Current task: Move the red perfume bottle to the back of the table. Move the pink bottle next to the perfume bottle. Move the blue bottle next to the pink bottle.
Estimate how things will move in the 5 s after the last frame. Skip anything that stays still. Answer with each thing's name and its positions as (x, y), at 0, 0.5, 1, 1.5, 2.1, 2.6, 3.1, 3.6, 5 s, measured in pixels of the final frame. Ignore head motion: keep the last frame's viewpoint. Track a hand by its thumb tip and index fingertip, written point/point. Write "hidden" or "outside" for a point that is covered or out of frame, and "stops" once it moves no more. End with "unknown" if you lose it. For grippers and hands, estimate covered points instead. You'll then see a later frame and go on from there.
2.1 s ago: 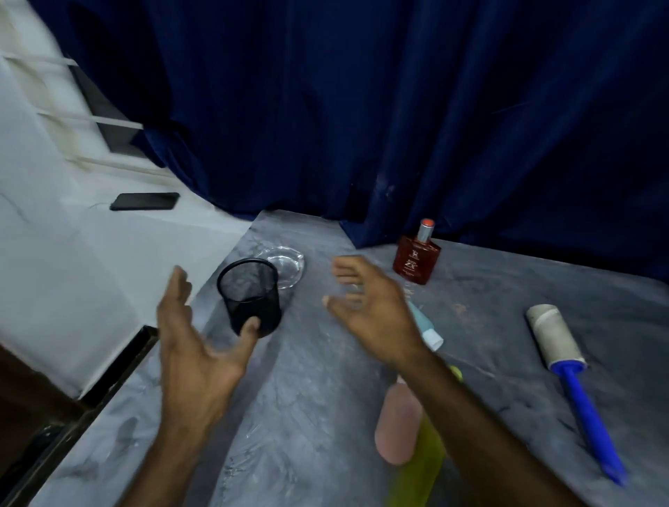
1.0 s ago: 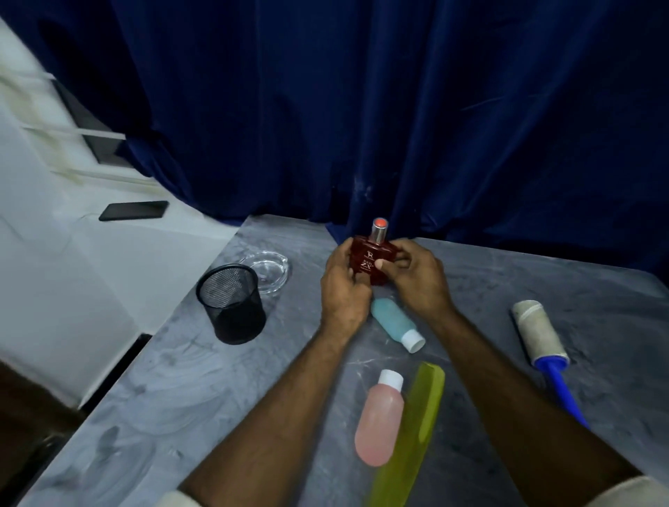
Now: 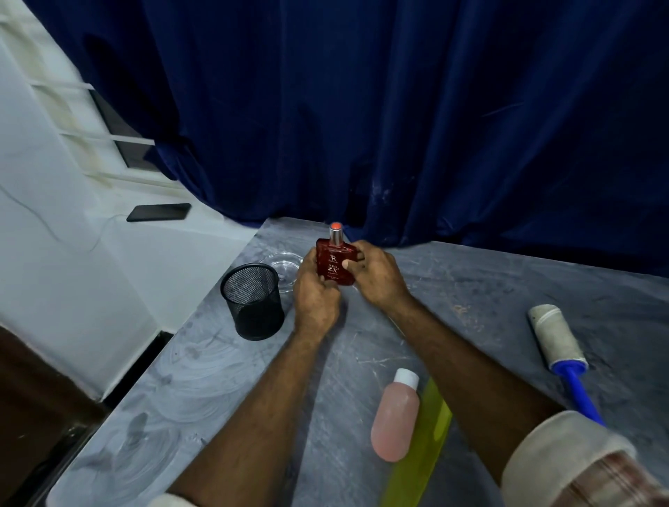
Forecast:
pink bottle with white cap: (395, 417) (395, 417) (395, 417) (396, 413) (394, 360) (346, 301) (328, 272) stops
left hand: (325, 290)/(325, 251) (335, 286)/(310, 252) (386, 369)/(387, 361) (413, 416)/(381, 395) (386, 375)/(386, 346) (347, 317)/(332, 279) (328, 277)/(320, 251) (329, 280)/(316, 257) (405, 318)/(397, 338)
right hand: (346, 261)/(347, 251) (359, 268)/(353, 256) (437, 344)/(426, 337) (409, 384)/(414, 364) (405, 342)/(391, 353) (356, 306)/(356, 293) (333, 284)/(332, 273) (335, 289)/(335, 275) (427, 312)/(435, 308)

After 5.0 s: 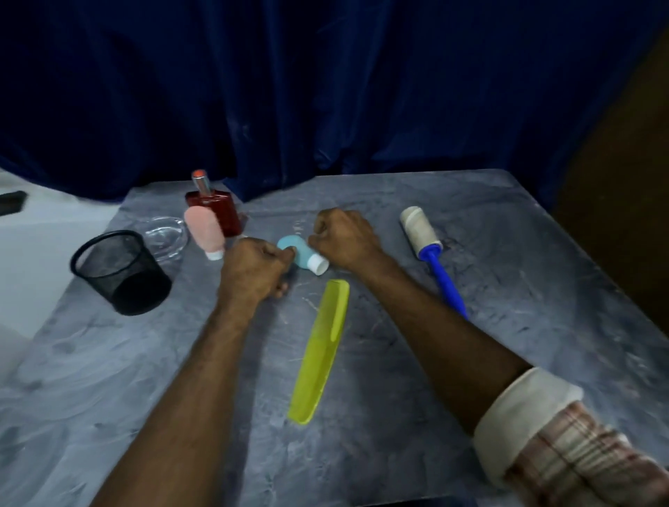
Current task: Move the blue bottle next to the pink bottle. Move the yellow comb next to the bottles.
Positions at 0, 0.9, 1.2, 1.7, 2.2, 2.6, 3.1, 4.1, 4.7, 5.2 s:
light blue bottle with white cap: (301, 253) (192, 248) (170, 253) (184, 262) stops
yellow comb: (321, 348) (321, 348) (321, 348) (321, 348) (321, 348) (321, 348) (321, 348) (322, 348) (324, 341) (285, 253)
left hand: (292, 249)/(287, 269) (207, 278)/(177, 246) (198, 291)/(155, 250) (208, 295)/(170, 256) (211, 294)/(170, 259) (210, 297)/(171, 261) (209, 301)/(160, 267) (303, 423)/(304, 380) (307, 428)/(305, 379) (284, 328)/(268, 284)
right hand: (310, 238)/(318, 233) (210, 258)/(211, 242) (190, 259)/(190, 246) (203, 268)/(203, 256) (200, 271)/(202, 258) (201, 273)/(204, 259) (229, 263)/(226, 237) (348, 284)/(342, 273) (343, 275)/(339, 266) (294, 198)/(291, 188)

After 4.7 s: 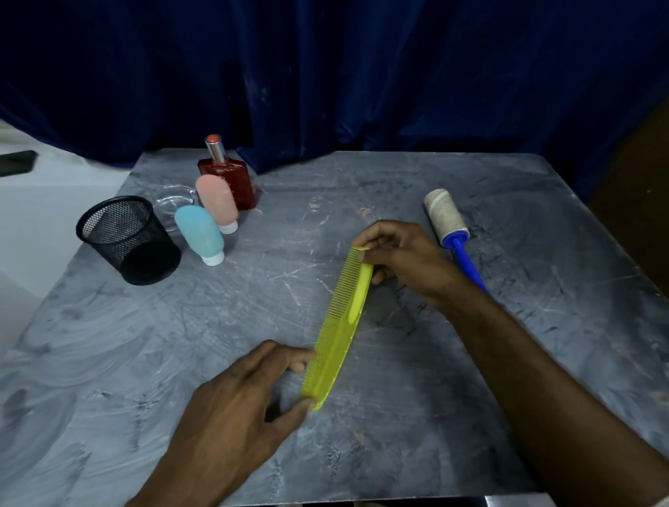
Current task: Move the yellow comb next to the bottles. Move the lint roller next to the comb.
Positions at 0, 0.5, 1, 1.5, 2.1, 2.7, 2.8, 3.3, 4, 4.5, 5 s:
yellow comb: (340, 326) (299, 229) (274, 233) (270, 239) stops
lint roller with blue handle: (457, 244) (457, 244) (457, 244) (457, 244) (457, 244) (457, 244) (457, 244) (457, 244) (341, 236) (315, 240) (313, 241)
left hand: (319, 415)/(320, 365) (301, 310)/(287, 263) (278, 268)/(257, 249) (275, 275)/(253, 256) (270, 275)/(254, 258) (275, 272)/(252, 256) (280, 270)/(258, 252) (457, 268)/(446, 262) (358, 280)/(343, 247) (327, 274)/(319, 251) (323, 271)/(309, 245)
right hand: (363, 259)/(360, 249) (317, 172)/(314, 160) (288, 195)/(288, 190) (284, 199)/(273, 197) (286, 198)/(275, 196) (297, 182)/(297, 172) (319, 181)/(316, 168) (479, 248)/(485, 251) (344, 257)/(344, 264) (314, 253)/(317, 261) (317, 248)/(319, 264)

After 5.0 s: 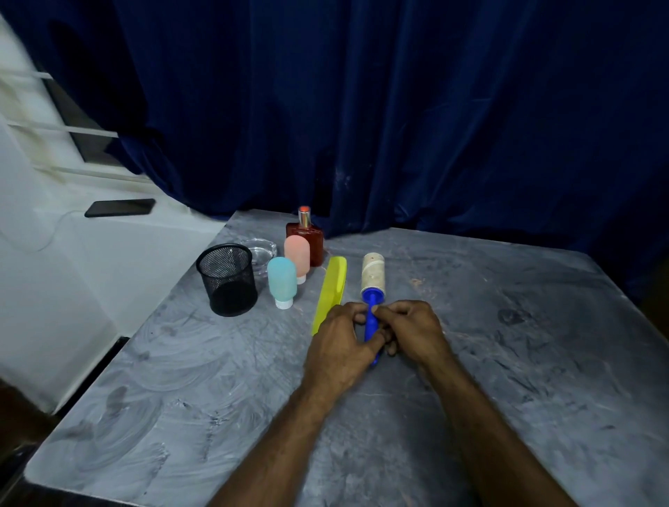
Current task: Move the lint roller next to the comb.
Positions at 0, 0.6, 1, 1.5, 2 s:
left hand: (379, 329)/(369, 304) (378, 329)/(363, 300) (377, 328)/(361, 299) stops

